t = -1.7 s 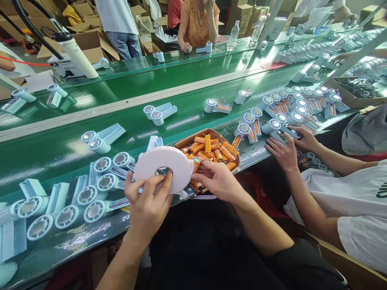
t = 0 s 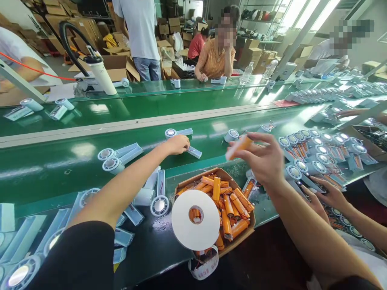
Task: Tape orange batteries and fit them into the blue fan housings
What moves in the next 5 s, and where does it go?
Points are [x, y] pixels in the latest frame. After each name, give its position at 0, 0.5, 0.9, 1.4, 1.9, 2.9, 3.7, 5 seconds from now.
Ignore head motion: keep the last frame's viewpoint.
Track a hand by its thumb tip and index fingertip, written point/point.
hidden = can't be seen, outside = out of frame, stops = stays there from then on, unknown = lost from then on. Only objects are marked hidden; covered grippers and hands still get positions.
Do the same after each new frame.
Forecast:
white tape roll: [195, 218] [195, 218] [195, 218] [195, 218] [197, 221] [174, 234] [174, 228] [187, 230]
orange battery: [239, 147] [202, 150] [201, 151] [217, 147] [238, 142] stops
orange battery: hidden hidden hidden hidden hidden hidden [229, 193] [222, 219]
blue fan housing: [190, 150] [193, 150] [195, 150] [197, 147] [230, 137] stops
left hand: [185, 152]/[186, 154] [191, 144]/[192, 146] [195, 143]/[195, 145] [199, 143]/[198, 143] [196, 236]/[209, 202] [166, 263]/[171, 244] [165, 258]/[176, 240] [200, 259]/[200, 243]
right hand: [232, 154]/[240, 142] [201, 150]/[197, 146] [201, 153]/[198, 148] [195, 156]/[198, 152] [233, 187]/[233, 190] unknown

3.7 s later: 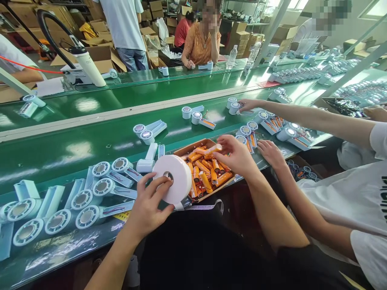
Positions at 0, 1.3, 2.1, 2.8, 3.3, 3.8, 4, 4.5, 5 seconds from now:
white tape roll: [172, 179] [182, 178] [189, 171] [227, 146] [224, 151] [214, 162] [209, 163] [201, 167] [199, 166]
orange battery: [213, 150] [206, 162] [230, 153] [261, 144] [275, 149] [272, 158] [278, 158] [290, 133] [276, 163]
blue fan housing: [192, 111] [192, 111] [192, 111] [192, 111] [192, 111] [192, 111] [192, 111] [192, 111] [219, 95]
left hand: [167, 198]/[173, 182] [192, 192]/[190, 178] [203, 182]/[197, 172] [232, 159]/[229, 146] [230, 169]/[224, 158] [213, 180]/[221, 165] [213, 180]/[217, 165] [197, 188]/[207, 173] [220, 109]/[220, 104]
right hand: [211, 153]/[211, 145] [209, 166]/[212, 162] [229, 156]/[231, 150] [257, 150]/[260, 144] [271, 153]/[270, 146] [260, 161]/[278, 156] [259, 162]/[279, 160] [285, 137]/[296, 133] [277, 167]/[285, 165]

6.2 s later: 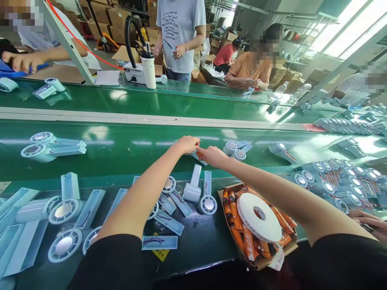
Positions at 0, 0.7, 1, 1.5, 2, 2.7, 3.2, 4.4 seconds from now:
white tape roll: [259, 216] [261, 214] [256, 211] [227, 205] [232, 209] [241, 209] [247, 208] [251, 208]
orange battery: [199, 154] [250, 169] stops
orange battery: hidden hidden hidden [266, 184] [317, 217] [279, 224] outside [210, 146]
blue fan housing: [195, 153] [245, 165] stops
blue fan housing: [235, 147] [235, 147] [235, 147] [235, 147] [235, 147] [235, 147] [235, 147] [193, 153]
left hand: [199, 148]/[196, 148] [255, 236]/[264, 215] [247, 229]/[269, 219] [221, 226]/[238, 216] [225, 229]/[245, 221] [232, 227]/[258, 224] [263, 237]/[258, 216] [190, 153]/[191, 154]
right hand: [200, 159]/[197, 153] [310, 228]/[297, 230] outside [269, 188]/[259, 185] [323, 234]/[317, 217] [280, 238]/[271, 211] [382, 209]/[369, 203] [208, 150]/[206, 144]

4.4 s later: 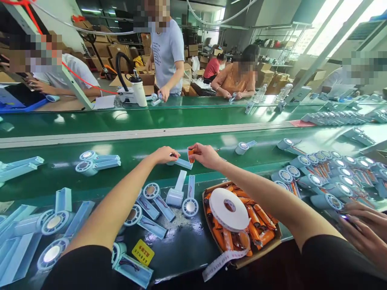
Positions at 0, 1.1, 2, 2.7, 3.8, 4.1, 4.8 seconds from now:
white tape roll: [229, 209] [229, 209] [204, 205] [211, 214] [212, 214] [214, 213] [229, 210]
orange battery: [192, 153] [226, 159] stops
orange battery: hidden hidden hidden [246, 193] [262, 208] [252, 221] [370, 209]
blue fan housing: [178, 161] [219, 157] stops
left hand: [176, 162]/[178, 163] [205, 177]/[208, 165] [196, 223]/[209, 209] [201, 230]/[214, 216] [206, 228]/[214, 219] [209, 225]/[219, 217] [230, 239]/[237, 217]
right hand: [190, 157]/[188, 152] [218, 172]/[216, 177] [250, 194]/[245, 192] [255, 193]/[247, 189] [271, 218]/[264, 202] [255, 228]/[243, 204] outside

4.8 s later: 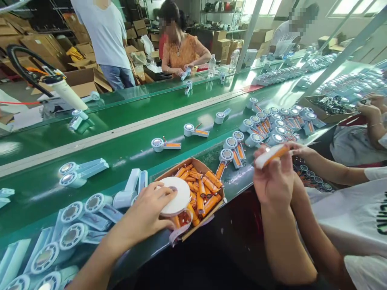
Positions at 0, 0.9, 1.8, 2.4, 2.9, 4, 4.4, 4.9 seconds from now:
white tape roll: [173, 196] [173, 195] [173, 195] [173, 195] [147, 197] [144, 214] [153, 214] [146, 204]
orange battery: [273, 155] hidden [154, 156] [169, 140] stops
orange battery: hidden hidden hidden hidden hidden [172, 198] [168, 203] [160, 209]
blue fan housing: [222, 116] [158, 137] [151, 157] [151, 147] [138, 159] stops
left hand: [175, 221]/[178, 200] [153, 142]/[158, 143] [149, 154]/[152, 153] [157, 152]/[159, 146] [148, 229]/[146, 201] [139, 235]/[141, 221] [146, 236]/[150, 218] [136, 225]/[148, 211]

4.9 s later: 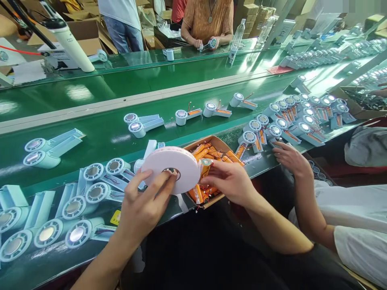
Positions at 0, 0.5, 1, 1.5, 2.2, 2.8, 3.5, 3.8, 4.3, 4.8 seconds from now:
white tape roll: [171, 170] [182, 168] [194, 167] [194, 167] [194, 167] [194, 167] [184, 160] [136, 169] [164, 184] [170, 184]
orange battery: [204, 170] [318, 121] [254, 149] [167, 123] [170, 132] [175, 126] [183, 115] stops
orange battery: hidden hidden hidden hidden hidden hidden hidden hidden [208, 184] [246, 149]
blue fan housing: [145, 126] [145, 126] [153, 125] [158, 133] [164, 133] [169, 130] [176, 119] stops
left hand: [163, 187]/[179, 175] [197, 190]/[188, 170] [153, 133]/[156, 133] [158, 137]/[159, 138] [167, 130]/[167, 132] [174, 124]/[172, 126] [177, 181]/[191, 161] [144, 188]/[142, 175] [166, 202]/[165, 189] [173, 201]/[171, 188]
right hand: [201, 185]/[196, 169] [298, 123]/[285, 123] [252, 154]/[266, 142] [168, 130]/[164, 123] [172, 136]/[171, 127] [172, 138]/[174, 134] [198, 213]/[199, 214] [183, 214]/[188, 204] [206, 192]/[209, 192] [227, 150]/[235, 141]

